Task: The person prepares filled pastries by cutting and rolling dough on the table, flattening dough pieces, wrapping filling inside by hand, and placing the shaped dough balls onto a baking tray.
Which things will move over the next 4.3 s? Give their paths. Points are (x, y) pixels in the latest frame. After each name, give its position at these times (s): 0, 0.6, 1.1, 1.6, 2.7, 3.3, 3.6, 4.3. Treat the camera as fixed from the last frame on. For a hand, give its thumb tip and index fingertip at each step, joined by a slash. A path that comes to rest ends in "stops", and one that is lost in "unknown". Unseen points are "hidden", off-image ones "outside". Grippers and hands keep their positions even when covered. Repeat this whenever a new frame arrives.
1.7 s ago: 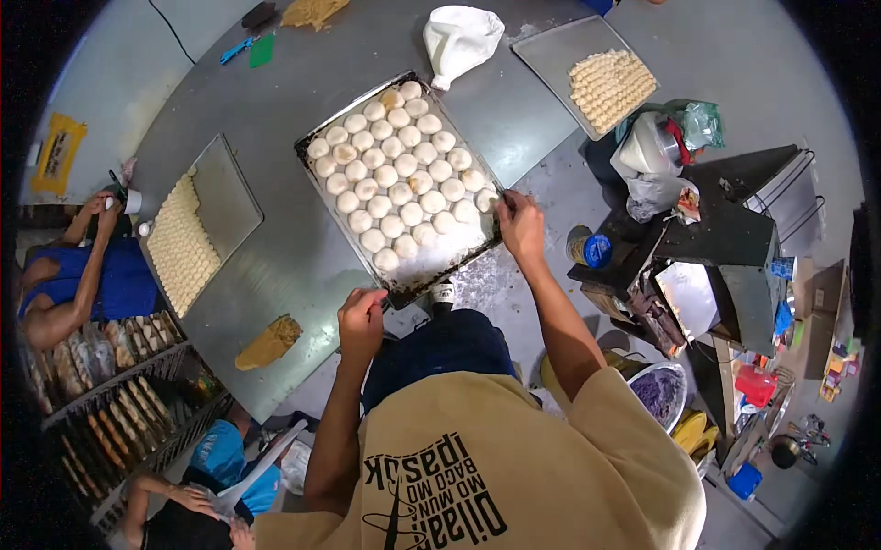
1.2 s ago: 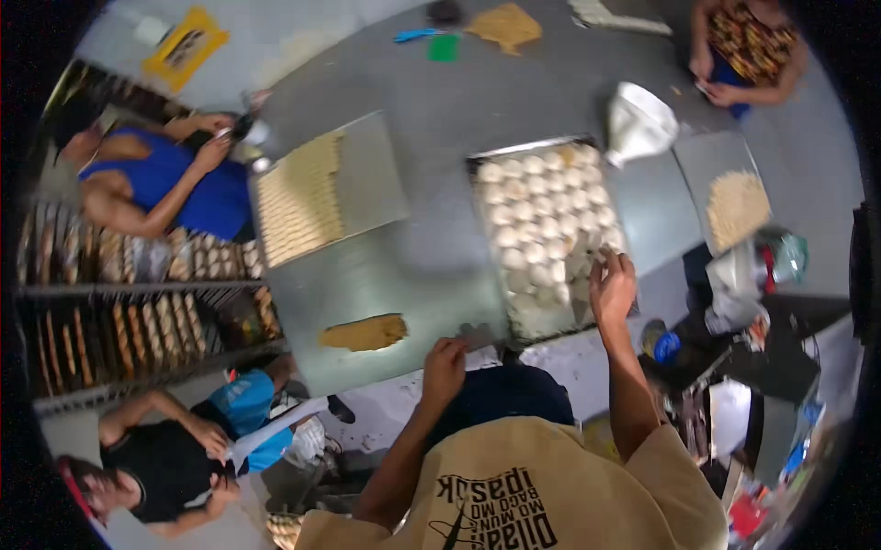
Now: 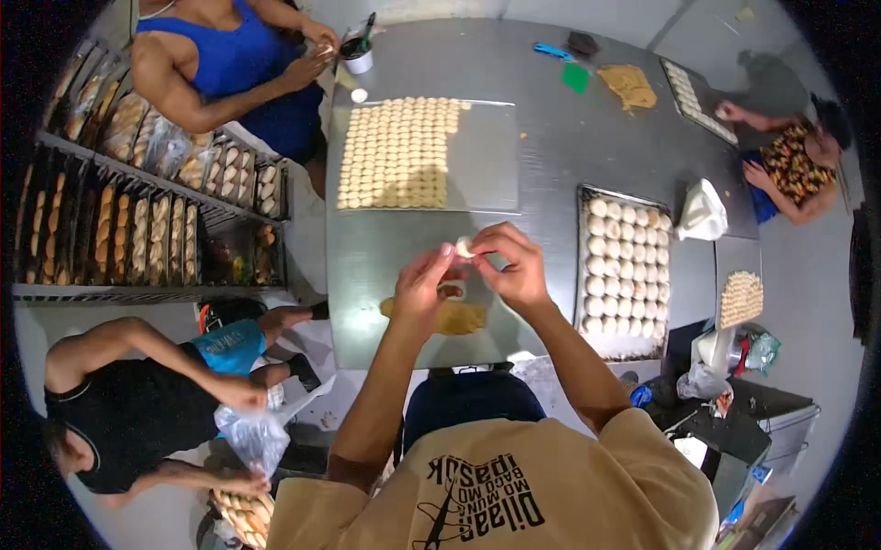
white dough piece: (464, 247) (478, 354) (460, 334) (464, 317) (439, 331) (469, 313) (476, 310) (488, 321)
lump of brown filling: hidden hidden hidden (522, 328) (477, 310) (578, 288) (548, 289) (565, 296)
left hand: (446, 253)/(460, 258) (472, 367)/(468, 360) (462, 334)/(460, 326) (464, 317)/(469, 311) (439, 329)/(438, 324) (470, 313)/(470, 309) (478, 309)/(477, 302) (489, 320)/(488, 314)
right hand: (477, 256)/(479, 250) (496, 344)/(496, 331) (474, 329)/(471, 310) (529, 308)/(519, 315) (471, 311)/(473, 308) (583, 285)/(573, 271) (559, 265)/(548, 264) (578, 264)/(563, 282)

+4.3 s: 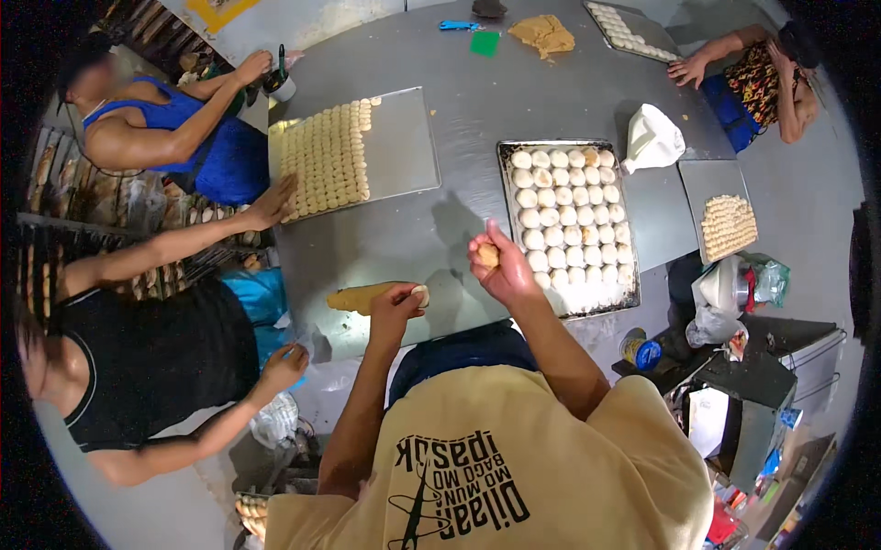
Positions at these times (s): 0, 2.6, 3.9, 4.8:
white dough piece: (420, 294) (444, 259) (446, 270) (460, 267)
lump of brown filling: (487, 254) (445, 254) (449, 273) hidden
left hand: (419, 293)/(421, 287) (435, 254)/(447, 245) (442, 267)/(448, 258) (457, 269)/(460, 267)
right hand: (495, 219)/(481, 240) (448, 262)/(443, 244) (451, 267)/(448, 251) (463, 269)/(463, 262)

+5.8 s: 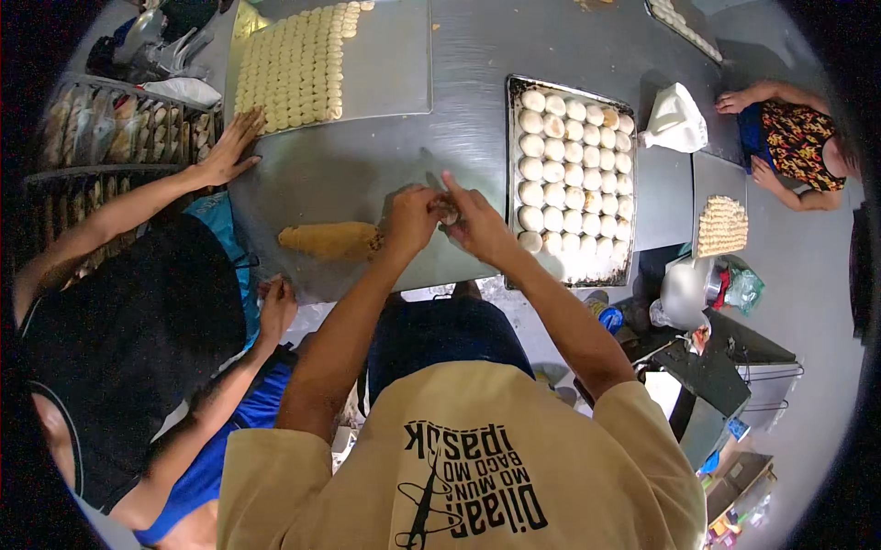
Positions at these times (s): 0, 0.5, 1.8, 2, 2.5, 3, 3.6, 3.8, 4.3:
white dough piece: (446, 213) (449, 209) (444, 215) (451, 253) (536, 271) (528, 265) stops
white dough piece: hidden hidden hidden hidden hidden hidden (387, 0) outside (385, 66)
left hand: (441, 207)/(443, 196) (436, 218)/(443, 206) (356, 265)/(364, 253) (372, 265)/(383, 255) (469, 278)/(481, 272) (423, 271)/(431, 265) (348, 264)/(341, 257) (348, 282)/(342, 275) (336, 180)/(348, 185)
right hand: (451, 221)/(448, 168) (456, 218)/(455, 185) (444, 219)/(446, 193) (456, 264)/(458, 251) (530, 286)/(547, 267) (516, 273)/(539, 257) (381, 50)/(383, 41) (378, 6)/(378, 2) (361, 81)/(360, 71)

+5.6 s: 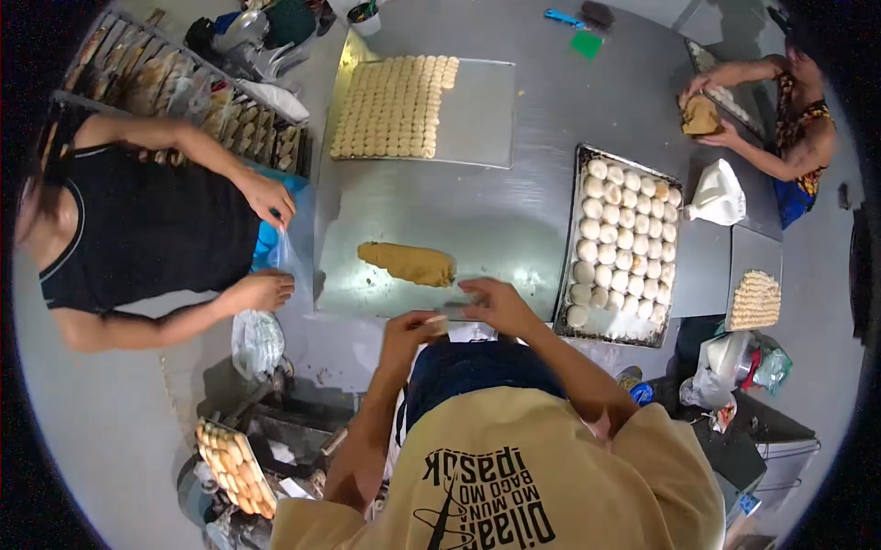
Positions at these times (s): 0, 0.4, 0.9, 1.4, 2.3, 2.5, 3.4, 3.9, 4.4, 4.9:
white dough piece: (436, 324) (402, 283) (426, 274) (448, 269) (482, 283) (485, 283) (499, 286) (517, 273) (505, 259) (511, 261)
lump of brown filling: hidden hidden (476, 274) (505, 259) (484, 272) (484, 272) (501, 272) (505, 267) (509, 263) (512, 259)
left hand: (438, 323)/(439, 317) (400, 281)/(403, 277) (433, 275)/(437, 269) (454, 268)/(454, 262) (479, 279)/(489, 265) (480, 286)/(487, 265) (500, 284)/(507, 268) (510, 273)/(509, 265) (501, 256)/(506, 249) (506, 259)/(512, 253)
right hand: (467, 309)/(465, 290) (440, 287)/(438, 266) (481, 263)/(479, 267) (504, 223)/(504, 239) (495, 284)/(499, 250) (492, 285)/(484, 263) (505, 282)/(503, 260) (516, 272)/(515, 255) (508, 265)/(505, 247) (510, 263)/(507, 245)

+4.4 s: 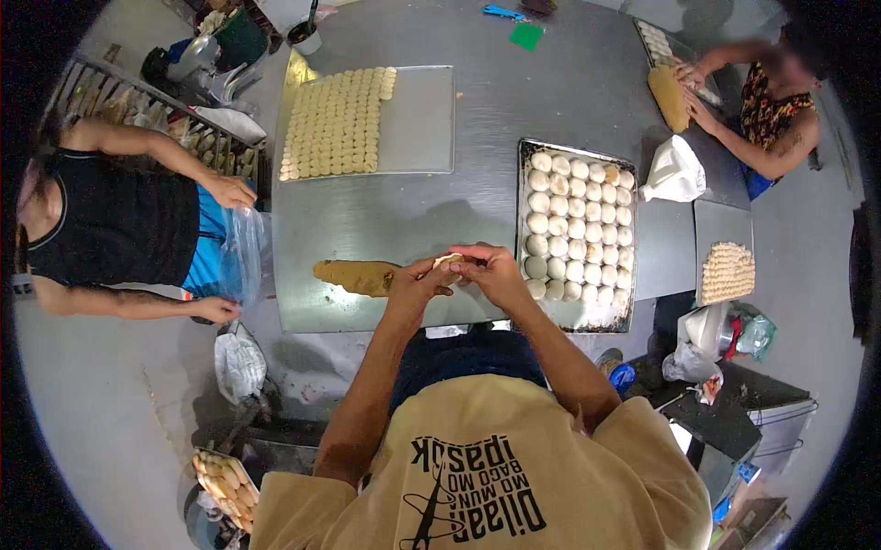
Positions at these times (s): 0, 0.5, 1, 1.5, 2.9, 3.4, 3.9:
left hand: (445, 261)/(451, 252) (450, 264)/(457, 256) (456, 257)/(458, 256) (452, 264)/(451, 256) (440, 277)/(457, 259) (424, 284)/(435, 269) (416, 323)/(419, 317)
right hand: (453, 268)/(450, 252) (454, 267)/(451, 249) (455, 267)/(456, 253) (459, 261)/(462, 253) (467, 267)/(469, 241) (454, 228)/(467, 207) (462, 251)/(470, 227)

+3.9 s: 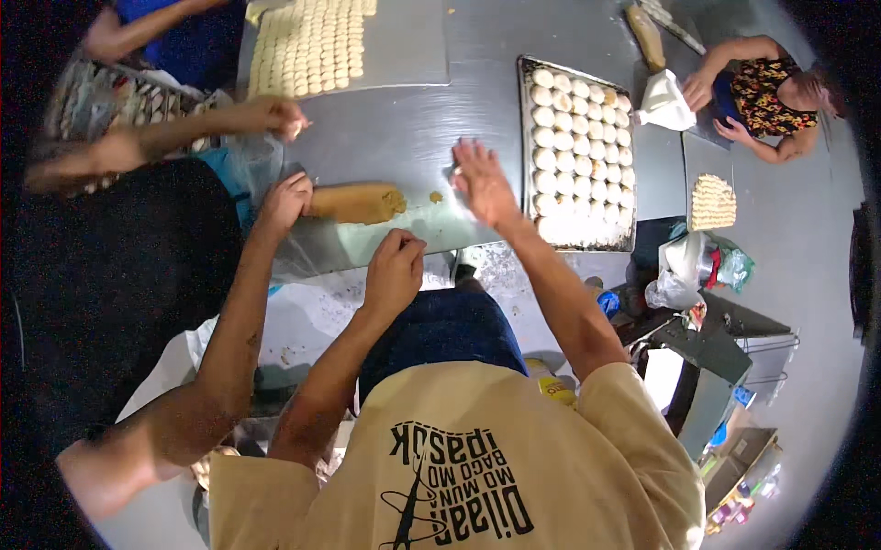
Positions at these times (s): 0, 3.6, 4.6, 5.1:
white dough piece: hidden (508, 120) (429, 210) (448, 235)
left hand: (421, 250)/(423, 244) (500, 106)/(502, 103) (429, 206)/(431, 203) (446, 224)/(447, 224)
right hand: (463, 168)/(468, 142) (521, 118)/(521, 109) (452, 203)/(442, 186) (493, 177)/(496, 168)

